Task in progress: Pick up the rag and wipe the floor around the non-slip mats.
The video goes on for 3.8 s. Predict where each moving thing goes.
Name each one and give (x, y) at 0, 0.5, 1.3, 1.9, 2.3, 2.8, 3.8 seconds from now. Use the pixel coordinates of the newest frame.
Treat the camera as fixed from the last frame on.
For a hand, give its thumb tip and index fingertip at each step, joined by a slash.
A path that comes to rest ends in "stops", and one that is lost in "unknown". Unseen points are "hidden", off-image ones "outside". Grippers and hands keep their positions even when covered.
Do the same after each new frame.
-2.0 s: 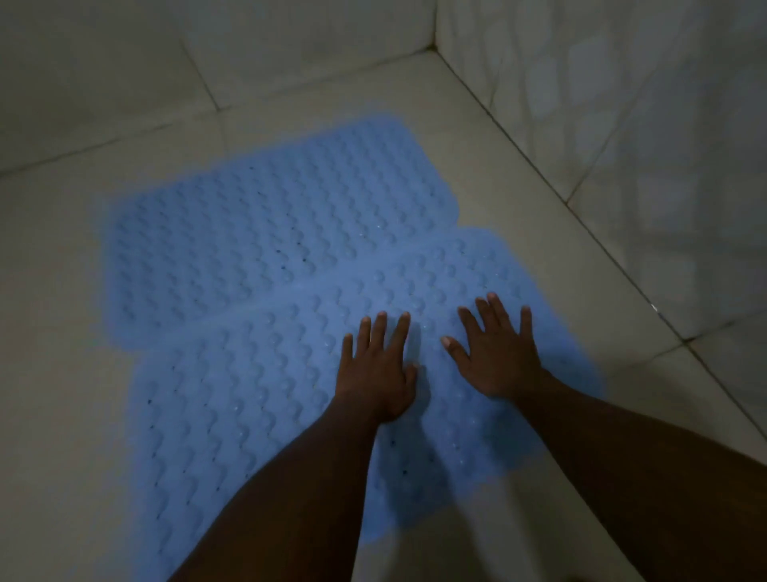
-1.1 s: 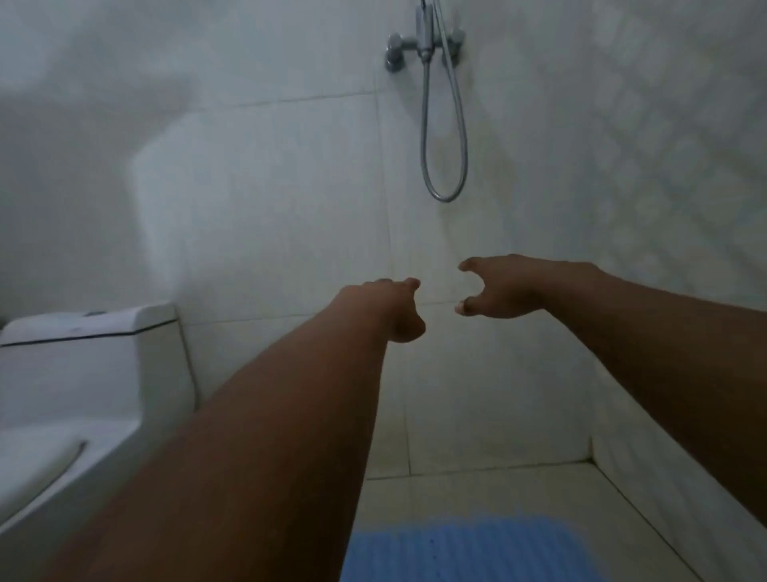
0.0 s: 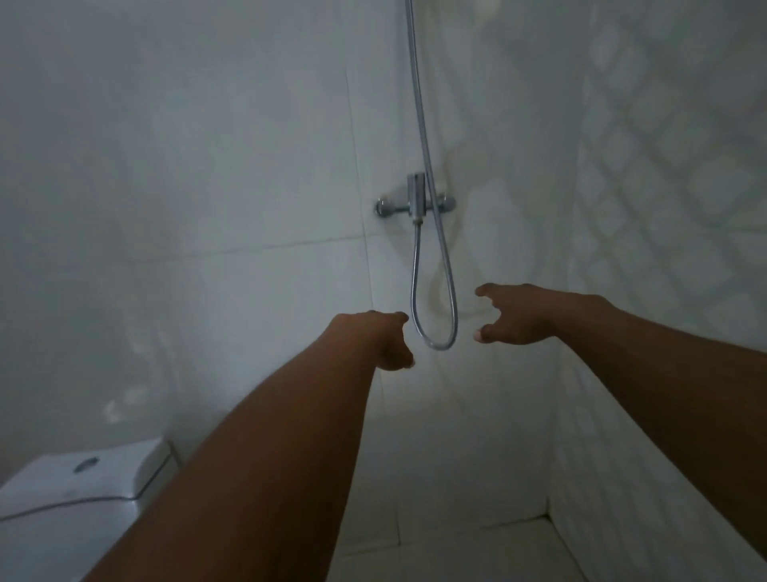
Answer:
left hand: (412, 356)/(405, 307) (467, 161)/(457, 127) outside unknown
right hand: (473, 335)/(478, 285) (552, 106)/(565, 75) unknown

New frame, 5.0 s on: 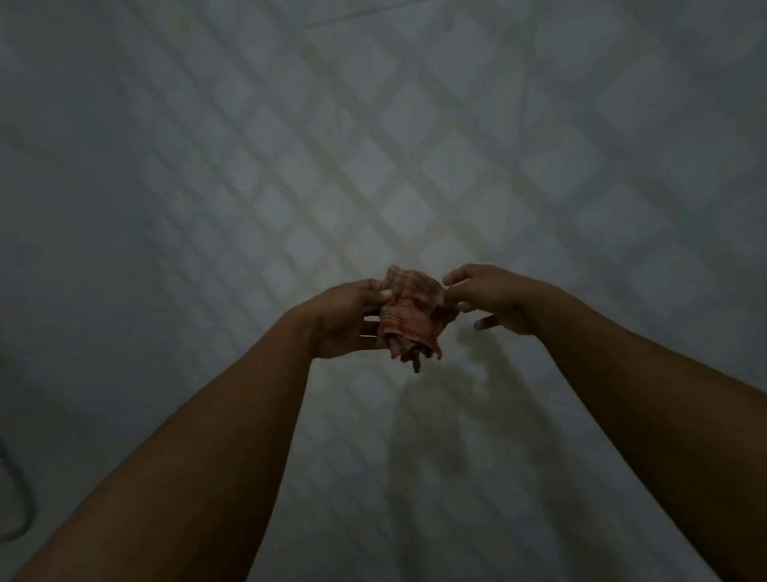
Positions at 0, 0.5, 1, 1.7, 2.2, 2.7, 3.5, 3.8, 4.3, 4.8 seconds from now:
red plaid rag: (412, 314) (133, 456) outside outside outside outside outside outside outside outside
left hand: (389, 298)/(399, 303) (103, 438)/(102, 448) outside outside outside outside outside outside outside outside
right hand: (442, 300)/(439, 293) (135, 418)/(136, 420) outside outside outside outside outside outside outside outside

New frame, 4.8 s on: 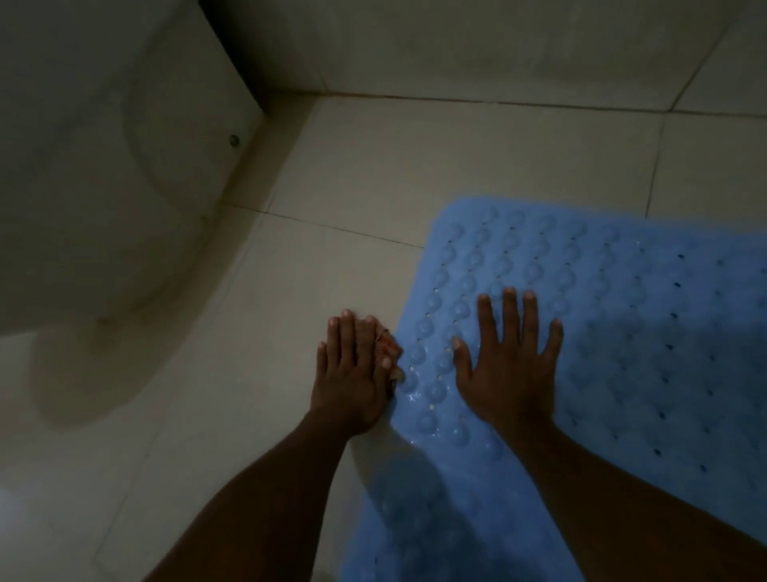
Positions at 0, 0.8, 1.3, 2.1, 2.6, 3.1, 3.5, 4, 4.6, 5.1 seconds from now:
red plaid rag: (381, 353) (448, 190) (500, 168) (649, 191) (643, 183) (766, 192) outside outside outside outside
left hand: (383, 361)/(360, 319) (447, 194)/(451, 161) (540, 199)/(530, 166) (568, 286)/(568, 239) (571, 280)/(577, 232) (568, 292)/(570, 244) (571, 292)/(569, 243) outside outside outside
right hand: (464, 339)/(493, 298) (461, 337)/(492, 298) (566, 347)/(621, 321) (601, 354)/(621, 326) (616, 221)/(618, 191) (740, 222)/(732, 193) outside outside outside outside

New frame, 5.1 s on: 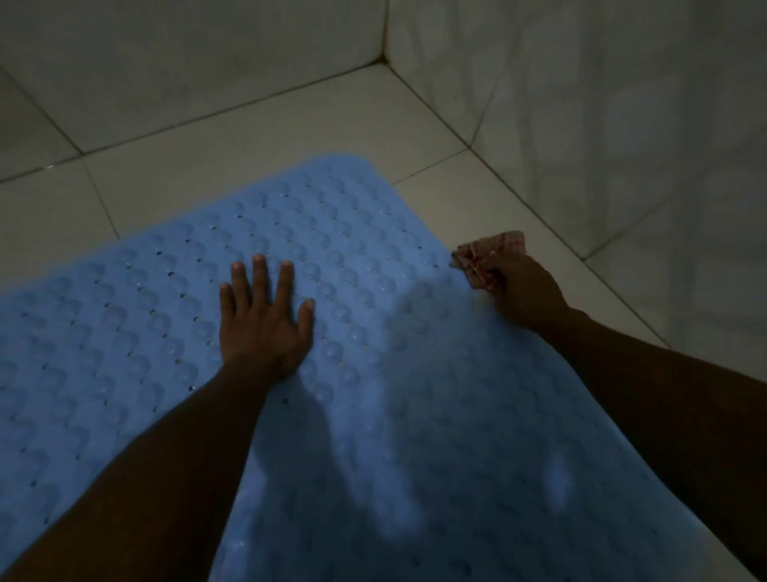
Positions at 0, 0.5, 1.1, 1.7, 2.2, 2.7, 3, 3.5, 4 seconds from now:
red plaid rag: (489, 256) (559, 300) (753, 512) outside outside outside outside outside outside
left hand: (307, 299)/(280, 260) (509, 465)/(500, 404) (510, 474)/(501, 408) (511, 476)/(499, 410) (475, 566)/(470, 483) outside/(420, 571) outside/(423, 576) outside outside
right hand: (490, 283)/(483, 271) (551, 329)/(542, 310) (727, 528)/(706, 500) outside outside outside outside outside outside

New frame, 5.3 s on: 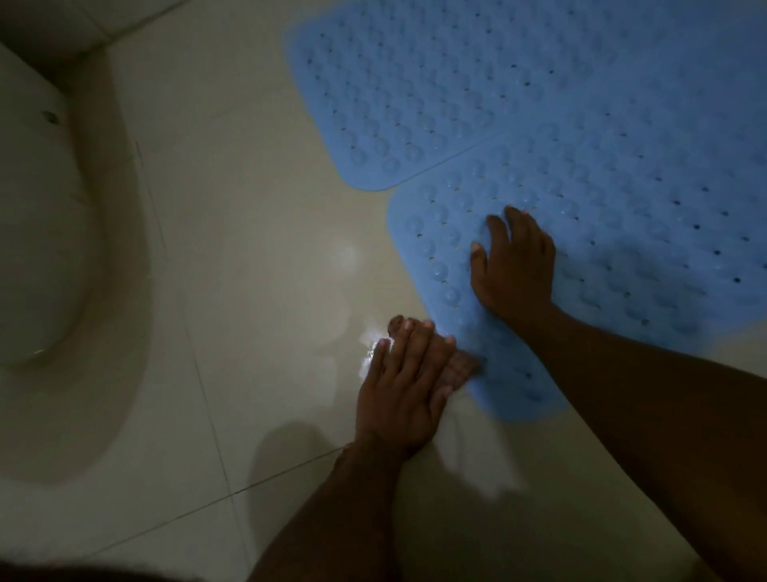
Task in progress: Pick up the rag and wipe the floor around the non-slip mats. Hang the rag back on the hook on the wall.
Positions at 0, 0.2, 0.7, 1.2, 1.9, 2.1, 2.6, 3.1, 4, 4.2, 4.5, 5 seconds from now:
red plaid rag: (434, 354) (397, 292) (367, 216) (368, 173) outside hidden hidden hidden hidden hidden hidden hidden
left hand: (442, 381)/(441, 337) (407, 310)/(394, 272) (384, 232)/(369, 200) (362, 124)/(348, 139) unknown
right hand: (482, 248)/(497, 222) (487, 249)/(499, 219) (485, 252)/(499, 222) (473, 178)/(478, 180) unknown

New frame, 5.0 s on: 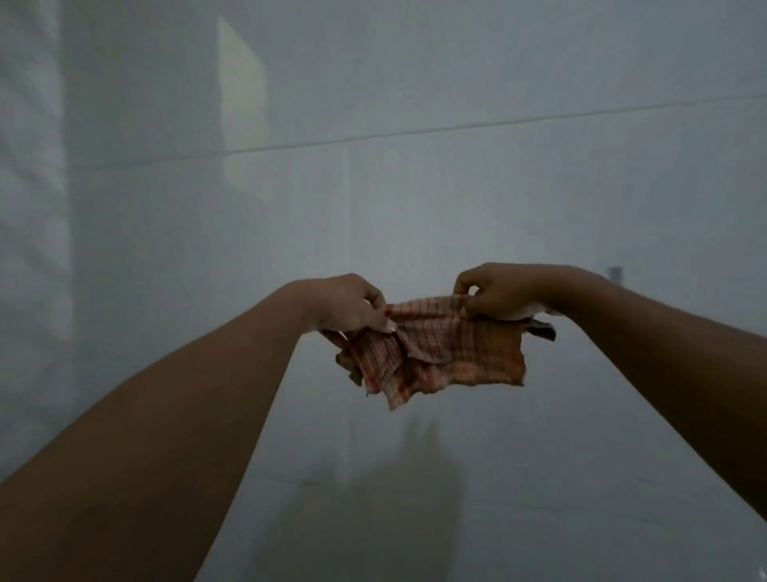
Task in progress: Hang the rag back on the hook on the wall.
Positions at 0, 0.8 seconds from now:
red plaid rag: (436, 347) (617, 327)
left hand: (396, 326)/(379, 325) (590, 307)/(599, 295)
right hand: (462, 308)/(455, 309) (646, 300)/(629, 291)

